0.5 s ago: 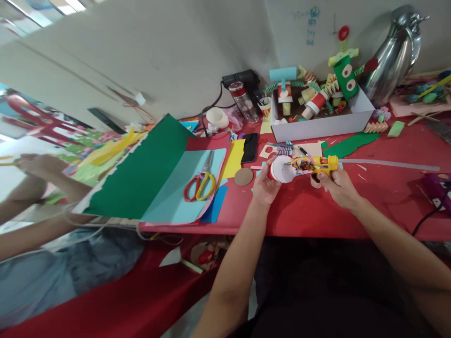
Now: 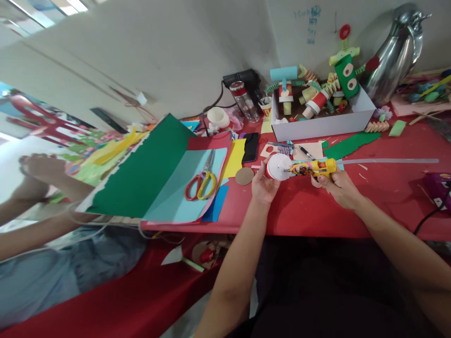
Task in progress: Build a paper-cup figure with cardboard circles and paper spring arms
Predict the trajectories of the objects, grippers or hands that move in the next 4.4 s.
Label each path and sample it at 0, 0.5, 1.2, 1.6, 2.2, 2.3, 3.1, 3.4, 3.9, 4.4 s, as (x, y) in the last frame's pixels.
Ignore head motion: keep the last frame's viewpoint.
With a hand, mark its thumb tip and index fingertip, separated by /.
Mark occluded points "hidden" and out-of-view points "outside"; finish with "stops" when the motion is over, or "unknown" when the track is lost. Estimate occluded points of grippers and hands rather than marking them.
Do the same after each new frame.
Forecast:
yellow hot glue gun: (315, 168) (319, 163) (324, 163) (375, 151) (377, 160) stops
short beige paper tube: (316, 181) (316, 181) (316, 181) (316, 181) (307, 172) (305, 166) (293, 170) stops
left hand: (261, 159)/(269, 153) (263, 160)/(271, 155) (261, 159)/(270, 155) (260, 158)/(268, 157) (263, 159)/(268, 158) (264, 158)/(269, 158) (272, 160)/(277, 158) (274, 161)/(277, 158) (277, 161)/(280, 159) (273, 161)/(278, 159)
right hand: (316, 176)/(319, 186) (320, 170)/(324, 179) (325, 169)/(329, 183) (365, 162)/(374, 164) (309, 177)/(305, 165) (310, 171)/(308, 158) (299, 176)/(295, 161) (299, 175)/(294, 162) (299, 175)/(294, 159) (295, 181)/(294, 159)

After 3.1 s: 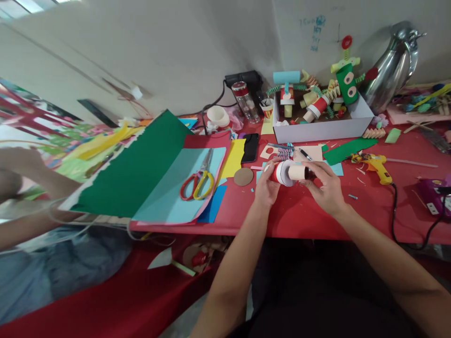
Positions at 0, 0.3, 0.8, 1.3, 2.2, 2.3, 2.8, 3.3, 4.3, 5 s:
short beige paper tube: (298, 173) (298, 173) (299, 174) (299, 174) (290, 174) (289, 175) (287, 173) (309, 162) (289, 174) (290, 171)
right hand: (301, 178)/(297, 164) (300, 178)/(296, 164) (300, 178)/(296, 162) (296, 184)/(296, 161) (290, 179)/(287, 165) (286, 183)/(284, 165) (281, 184)/(279, 160) (310, 165)/(308, 153) (286, 182)/(285, 172) (281, 179)/(285, 157)

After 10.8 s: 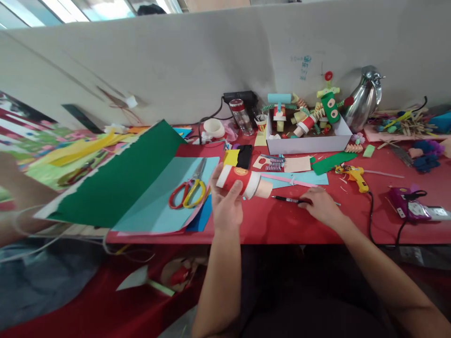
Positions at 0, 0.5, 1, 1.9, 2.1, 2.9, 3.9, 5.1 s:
red and white paper cup: (238, 181) (270, 207) (278, 205) (289, 200) (289, 200) (289, 200) (344, 143) (296, 153)
short beige paper tube: (264, 190) hidden hidden hidden hidden hidden (323, 157) hidden
bunch of blue and pink paper strips: (290, 179) (277, 178) (266, 160) (236, 129) (225, 103) (147, 181) (168, 187) (168, 187)
beige paper rectangle: (297, 164) (297, 164) (297, 164) (297, 164) (297, 164) (297, 164) (301, 161) (241, 153)
left hand: (239, 180)/(224, 166) (277, 214)/(253, 187) (288, 214)/(265, 187) (260, 135)/(268, 140) (244, 111)/(249, 113) (159, 160)/(136, 163) (295, 166)/(290, 165) (242, 164)/(238, 169)
right hand: (303, 199)/(300, 198) (292, 188)/(297, 178) (289, 173)/(288, 165) (261, 156)/(266, 145) (268, 142)/(272, 142) (295, 195)/(289, 166) (326, 150)/(346, 131) (300, 152)/(307, 141)

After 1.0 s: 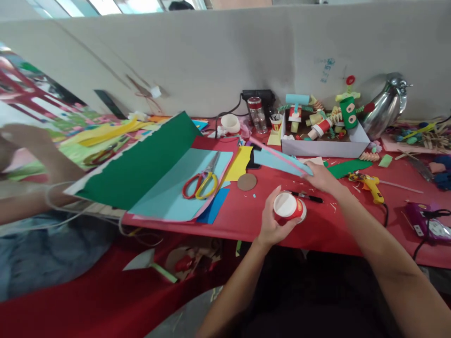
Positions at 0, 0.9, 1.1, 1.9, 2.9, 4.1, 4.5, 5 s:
red and white paper cup: (290, 207) (302, 204) (302, 204) (302, 204) (365, 152) (310, 157) stops
bunch of blue and pink paper strips: (280, 161) (264, 128) (253, 101) (166, 170) (184, 177) stops
beige paper rectangle: (314, 161) (314, 161) (314, 161) (314, 161) (314, 165) (258, 152) stops
left hand: (299, 218)/(279, 188) (282, 136)/(288, 141) (267, 111)/(271, 113) (178, 151)/(157, 151) (307, 169)/(301, 167) (256, 162)/(251, 166) stops
right hand: (301, 176)/(300, 168) (281, 157)/(286, 146) (287, 143)/(291, 143) (308, 200)/(304, 169) (345, 157)/(367, 139) (315, 156)/(322, 145) (320, 152)/(325, 143) (303, 163)/(313, 144)

